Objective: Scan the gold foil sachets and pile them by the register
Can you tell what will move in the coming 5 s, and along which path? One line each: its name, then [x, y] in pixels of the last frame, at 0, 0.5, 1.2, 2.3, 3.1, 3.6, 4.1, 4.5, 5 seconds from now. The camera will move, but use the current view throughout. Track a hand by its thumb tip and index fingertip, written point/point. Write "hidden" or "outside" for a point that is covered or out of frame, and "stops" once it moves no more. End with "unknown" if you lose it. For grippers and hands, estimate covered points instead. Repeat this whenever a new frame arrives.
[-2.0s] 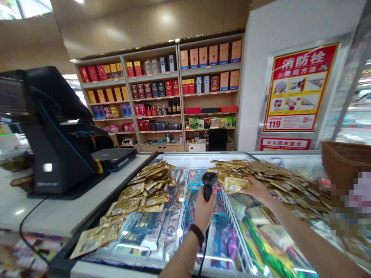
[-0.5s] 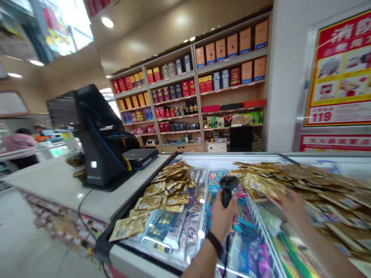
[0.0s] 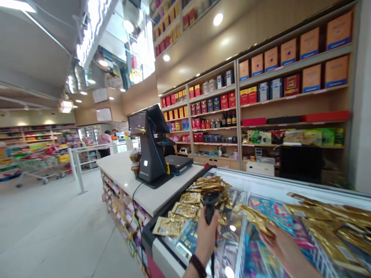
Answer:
black handheld barcode scanner: [210, 204] [207, 203] [283, 213] [319, 242] [325, 249] [293, 230] [227, 208] [194, 202] [233, 202]
gold foil sachet: [255, 219] [233, 217] [205, 216] [205, 216] [205, 216] [205, 216] [205, 216] hidden hidden
gold foil sachet: hidden hidden [331, 245] [346, 236] [342, 241] hidden hidden hidden hidden
left hand: [218, 206]/[213, 214] [216, 207]/[209, 214] [302, 220]/[285, 227] [352, 264]/[319, 258] [354, 274]/[329, 264] [319, 246]/[296, 241] [240, 213]/[230, 218] [204, 203]/[197, 210] [246, 210]/[235, 216]

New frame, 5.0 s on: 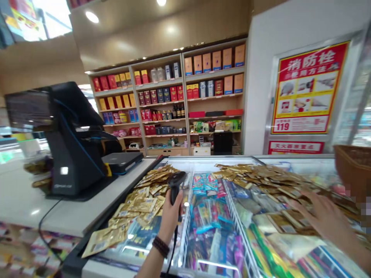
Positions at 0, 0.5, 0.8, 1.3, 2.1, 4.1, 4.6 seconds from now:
black handheld barcode scanner: [176, 185] [209, 180] [217, 184] [216, 185] [222, 188] [147, 192] [191, 177]
gold foil sachet: hidden hidden hidden [238, 181] [235, 182] hidden [149, 198]
left hand: [184, 187]/[178, 196] [218, 183]/[211, 190] [225, 186]/[218, 192] [225, 188]/[217, 194] [232, 193]/[223, 199] [154, 194]/[150, 202] [199, 180]/[193, 187]

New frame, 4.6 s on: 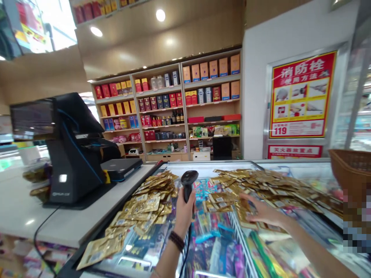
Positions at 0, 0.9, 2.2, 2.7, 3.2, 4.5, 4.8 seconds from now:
black handheld barcode scanner: [188, 183] [221, 196] [222, 197] [176, 194] [147, 196] [208, 193] [212, 193]
gold foil sachet: [245, 212] [250, 190] [243, 189] hidden hidden hidden hidden
gold foil sachet: hidden hidden hidden hidden hidden [229, 210] [238, 192]
left hand: [196, 186]/[191, 193] [229, 202]/[223, 206] [233, 203]/[223, 206] [184, 195]/[178, 203] [155, 198]/[152, 205] [215, 197]/[210, 202] [218, 198]/[213, 204]
right hand: [242, 210]/[239, 195] [251, 187]/[255, 190] [244, 188]/[248, 192] unknown

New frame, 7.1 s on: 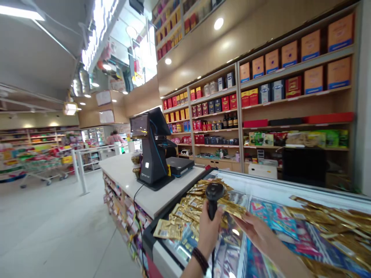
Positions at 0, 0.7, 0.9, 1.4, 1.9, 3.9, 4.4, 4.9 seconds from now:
black handheld barcode scanner: [214, 197] [249, 200] [276, 205] [299, 230] [317, 243] [190, 198] [246, 200] [318, 239]
gold foil sachet: hidden outside [342, 264] [347, 252] outside hidden hidden hidden
left hand: [224, 203]/[216, 204] [264, 208]/[251, 213] [298, 217]/[279, 219] [320, 242]/[303, 246] [343, 265]/[317, 261] [199, 202]/[193, 206] [259, 209]/[247, 213] [347, 257]/[318, 250]
right hand: [237, 213]/[239, 210] outside/[319, 255] [343, 273]/[340, 262] [352, 267]/[361, 261] outside [238, 197]/[240, 194] outside/[318, 262] outside

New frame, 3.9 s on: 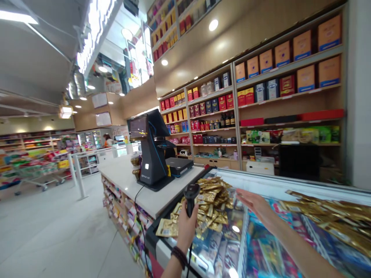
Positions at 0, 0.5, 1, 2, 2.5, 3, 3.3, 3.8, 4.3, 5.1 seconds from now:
black handheld barcode scanner: [191, 196] [243, 196] [311, 229] [315, 234] [294, 225] [209, 204] [192, 205] [210, 203] [270, 203] [314, 238]
gold foil sachet: hidden outside outside outside [355, 234] [256, 209] [221, 200] hidden hidden hidden
gold foil sachet: outside outside outside outside hidden hidden hidden hidden outside [364, 237]
left hand: [199, 200]/[193, 204] [256, 204]/[245, 208] [336, 243]/[312, 239] [339, 251]/[316, 252] [312, 236]/[294, 235] [219, 206]/[213, 213] [199, 207]/[194, 212] [216, 209]/[211, 214] [285, 211]/[271, 217] [334, 257]/[313, 249]
right hand: [237, 193]/[238, 191] outside/[312, 251] outside outside [363, 244]/[370, 244] unknown

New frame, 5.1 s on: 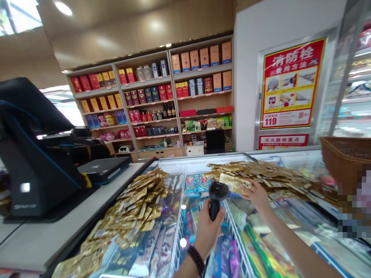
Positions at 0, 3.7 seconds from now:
black handheld barcode scanner: [217, 196] [207, 190]
left hand: [224, 205]/[217, 203] [216, 192]/[208, 198]
right hand: [237, 185]/[244, 181] [241, 196]/[241, 189]

